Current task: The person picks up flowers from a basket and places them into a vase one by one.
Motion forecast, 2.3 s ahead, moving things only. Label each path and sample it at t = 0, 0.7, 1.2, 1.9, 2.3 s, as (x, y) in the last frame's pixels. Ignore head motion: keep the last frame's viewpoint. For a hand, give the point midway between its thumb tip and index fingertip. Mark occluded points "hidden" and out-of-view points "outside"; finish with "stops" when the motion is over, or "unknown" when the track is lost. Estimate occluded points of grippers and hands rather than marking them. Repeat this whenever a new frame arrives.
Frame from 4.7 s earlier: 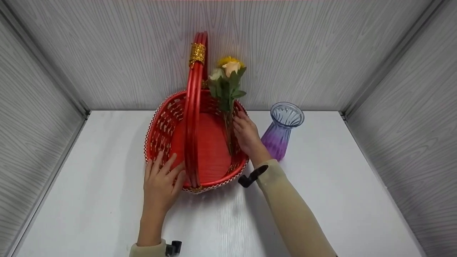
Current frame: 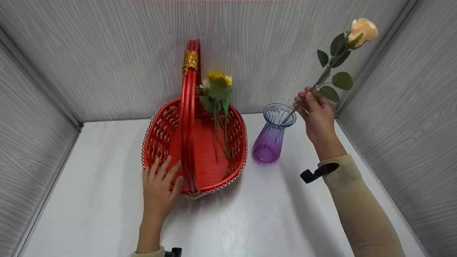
peach rose: hidden (330, 65) (321, 69) (306, 72) (300, 75)

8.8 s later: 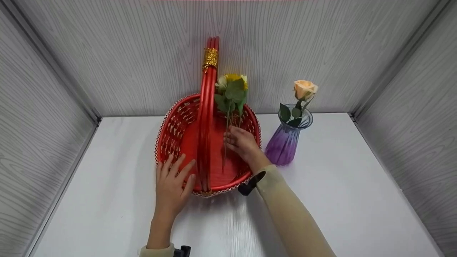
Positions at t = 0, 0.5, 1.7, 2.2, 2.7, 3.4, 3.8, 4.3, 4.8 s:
yellow sunflower: (233, 96) (235, 99) (237, 104) (237, 99) (247, 100) (256, 95) (265, 92) (279, 89) (299, 88)
right hand: (227, 124) (227, 124) (225, 127) (226, 125) (235, 127) (243, 124) (249, 121) (261, 119) (276, 115)

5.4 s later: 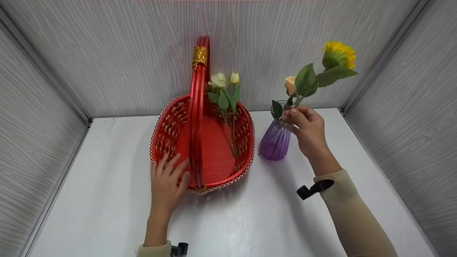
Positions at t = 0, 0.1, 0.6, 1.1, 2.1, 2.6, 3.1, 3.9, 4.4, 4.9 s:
yellow sunflower: (312, 85) (316, 84) (344, 81) (362, 79) (360, 72) (342, 75) (320, 81) (304, 104) stops
right hand: (287, 107) (292, 106) (311, 99) (326, 93) (326, 90) (314, 92) (299, 100) (299, 107) (287, 114) (258, 122)

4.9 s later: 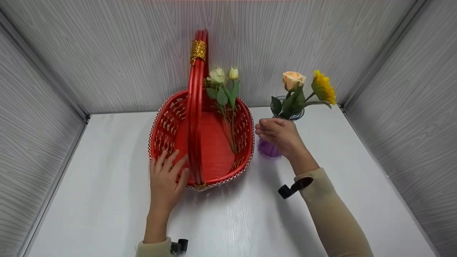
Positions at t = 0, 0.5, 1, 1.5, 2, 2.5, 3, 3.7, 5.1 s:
white rose: (222, 96) (222, 96) (222, 96) (222, 96) (222, 96) (222, 96) (221, 102) (220, 104) (220, 108)
right hand: (257, 118) (238, 117) (233, 111) (229, 114) (229, 117) (228, 119) (223, 123) (220, 119) (214, 123)

